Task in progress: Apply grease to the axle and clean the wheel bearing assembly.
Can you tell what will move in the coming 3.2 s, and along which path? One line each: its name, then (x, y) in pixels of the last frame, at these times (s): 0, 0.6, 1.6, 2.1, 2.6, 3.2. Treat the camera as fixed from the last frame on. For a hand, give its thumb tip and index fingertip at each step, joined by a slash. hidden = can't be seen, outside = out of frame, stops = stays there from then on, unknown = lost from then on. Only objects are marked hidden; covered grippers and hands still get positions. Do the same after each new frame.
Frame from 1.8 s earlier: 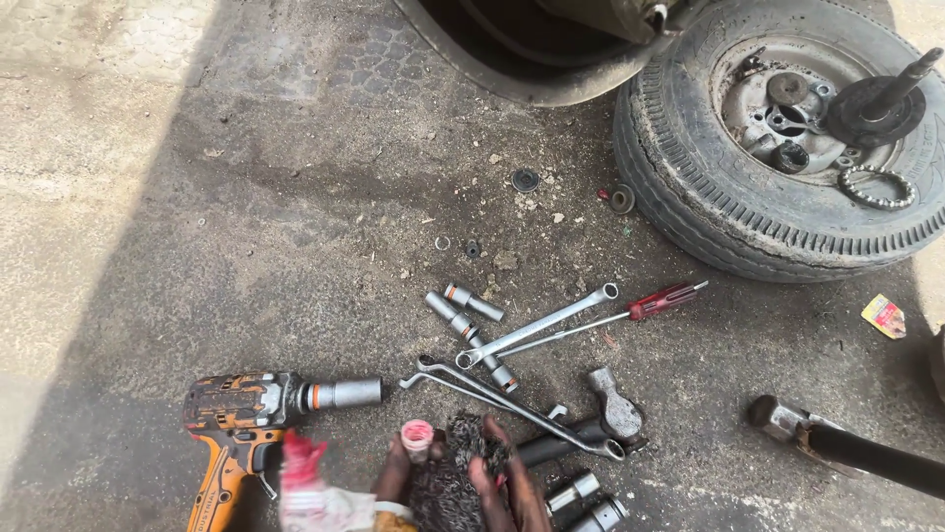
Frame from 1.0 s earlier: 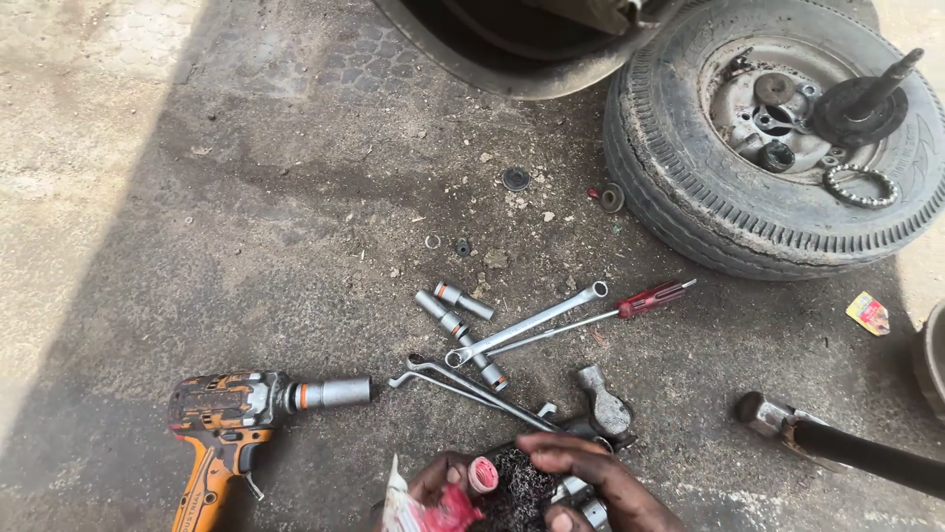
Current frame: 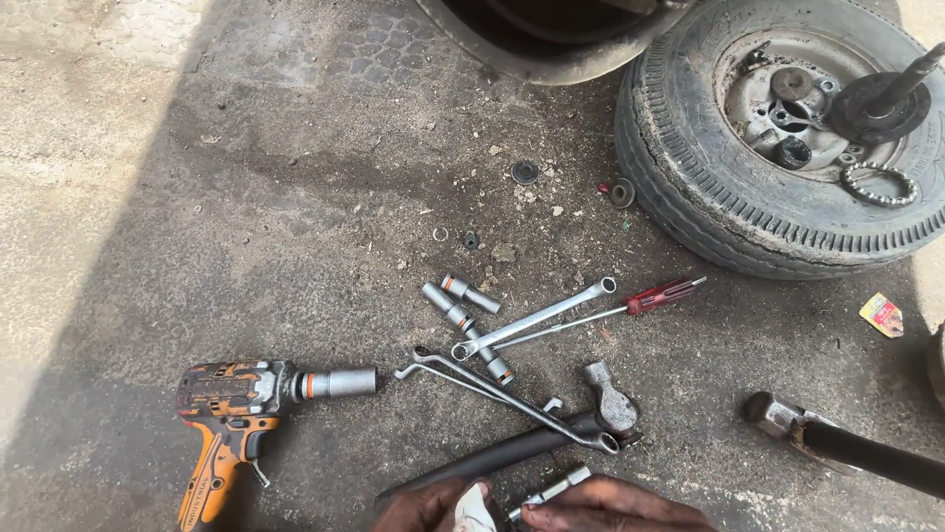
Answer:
yellow and white grease pouch: (474, 513) (484, 515) (488, 519) (493, 521) (483, 521) (607, 524)
left hand: (467, 495)/(474, 477) (459, 471)/(440, 508) (466, 476)/(454, 500) (464, 485)/(453, 490) (450, 481)/(441, 492) (334, 395)/(340, 376)
right hand: (557, 522)/(541, 514) (534, 531)/(538, 529) (532, 516)/outside (540, 509)/(549, 523) outside (728, 528)/(709, 488)

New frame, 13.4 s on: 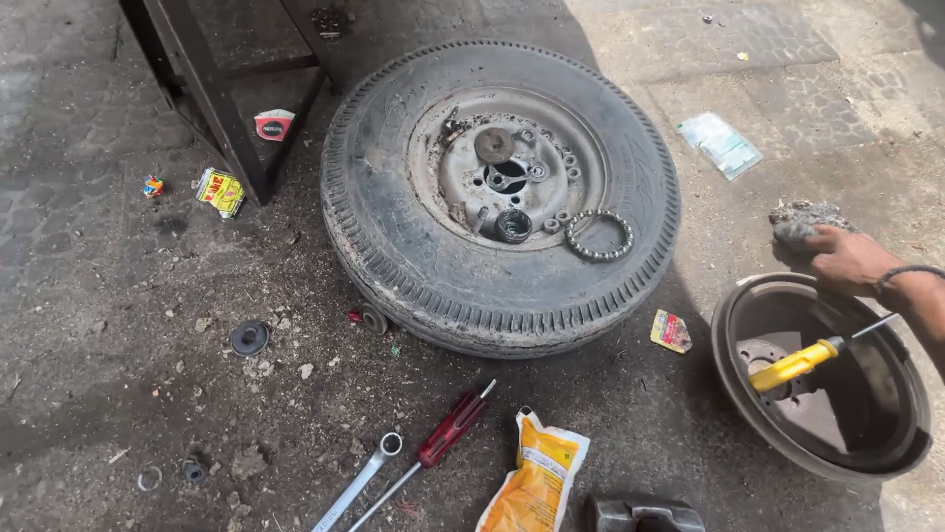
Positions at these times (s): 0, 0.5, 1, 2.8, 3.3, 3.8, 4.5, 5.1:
grey cotton waste wad: (805, 225) (767, 195) outside outside outside outside outside outside
right hand: (824, 265)/(805, 242) (779, 235)/(795, 188) outside/(486, 530) outside outside outside outside outside

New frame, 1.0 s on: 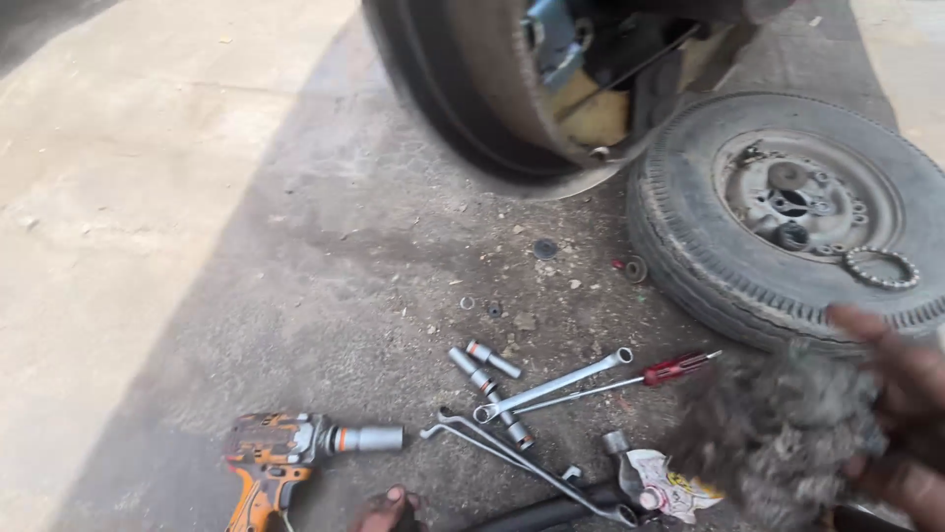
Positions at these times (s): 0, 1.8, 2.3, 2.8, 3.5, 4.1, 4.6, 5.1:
grey cotton waste wad: (775, 436) (552, 477) (510, 522) (601, 502) (599, 525) (565, 527) (484, 477) outside
axle shaft with round black flange: hidden hidden hidden hidden outside (442, 496) (445, 496) (434, 488)
right hand: (799, 453)/(782, 359) (610, 461)/(576, 444) outside/(513, 515) (584, 522)/(574, 497) outside (592, 506)/(587, 491) (497, 480)/(487, 434) outside/(447, 512)

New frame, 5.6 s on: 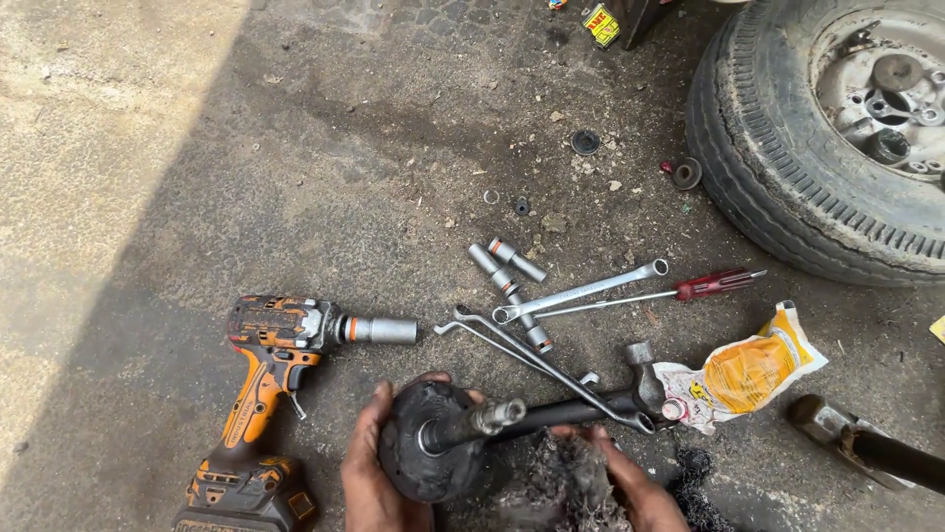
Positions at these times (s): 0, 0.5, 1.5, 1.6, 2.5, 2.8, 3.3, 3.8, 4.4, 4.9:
grey cotton waste wad: (569, 485) (571, 473) (492, 503) (486, 505) (557, 505) (556, 511) (588, 474) (519, 458) (591, 475) (513, 409)
axle shaft with round black flange: (443, 434) (448, 436) (466, 447) (467, 447) (486, 470) (471, 482) (441, 455) (481, 497) (486, 477) (500, 435)
left hand: (380, 395)/(441, 379) (383, 393)/(443, 366) (411, 408)/(444, 400) (409, 405)/(441, 396) (429, 420)/(484, 401) (444, 411)/(497, 426) (378, 384)/(456, 403) (446, 460)/(440, 418) (432, 400)/(470, 399) (436, 380)/(491, 374)
right hand: (598, 459)/(576, 435) (565, 469)/(563, 417) (482, 499)/(470, 471) (487, 498)/(482, 482) (523, 485)/(514, 476) (523, 487)/(509, 488) (574, 447)/(571, 400) (519, 474)/(515, 444) (587, 507)/(570, 455) (527, 436)/(517, 397)

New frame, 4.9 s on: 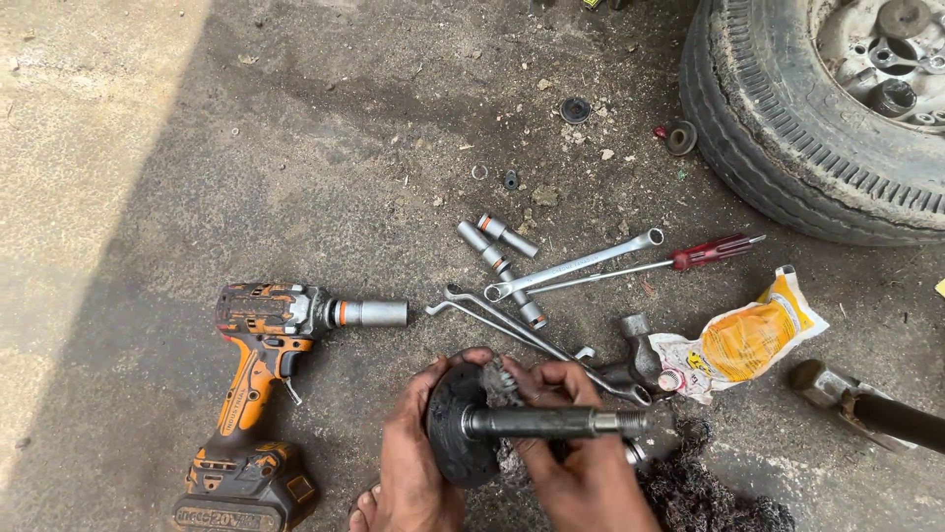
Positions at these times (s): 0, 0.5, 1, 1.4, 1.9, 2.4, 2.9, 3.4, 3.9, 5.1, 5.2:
grey cotton waste wad: (505, 396) (482, 484) (541, 478) (512, 470) (498, 487) (522, 497) (563, 494) (558, 448) (558, 462) (569, 477) (569, 485)
axle shaft with round black flange: (490, 423) (469, 414) (450, 399) (464, 413) (468, 414) (481, 418) (489, 443) (431, 412) (470, 430) (438, 416) (434, 417)
left hand: (425, 367)/(482, 361) (414, 381)/(444, 367) (387, 375)/(421, 348) (400, 377)/(442, 353) (410, 383)/(440, 360) (409, 376)/(447, 343) (448, 370)/(523, 391) (370, 360)/(446, 355) (410, 364)/(485, 364) (383, 380)/(439, 366) (381, 382)/(436, 369)
right hand: (519, 424)/(510, 384) (489, 481)/(475, 442) (554, 467)/(548, 451) (499, 427)/(498, 398) (481, 465)/(476, 443) (525, 466)/(511, 451) (559, 436)/(531, 417) (583, 477)/(594, 410) (562, 446)/(583, 411) (598, 509)/(586, 477) (599, 495)/(587, 469)

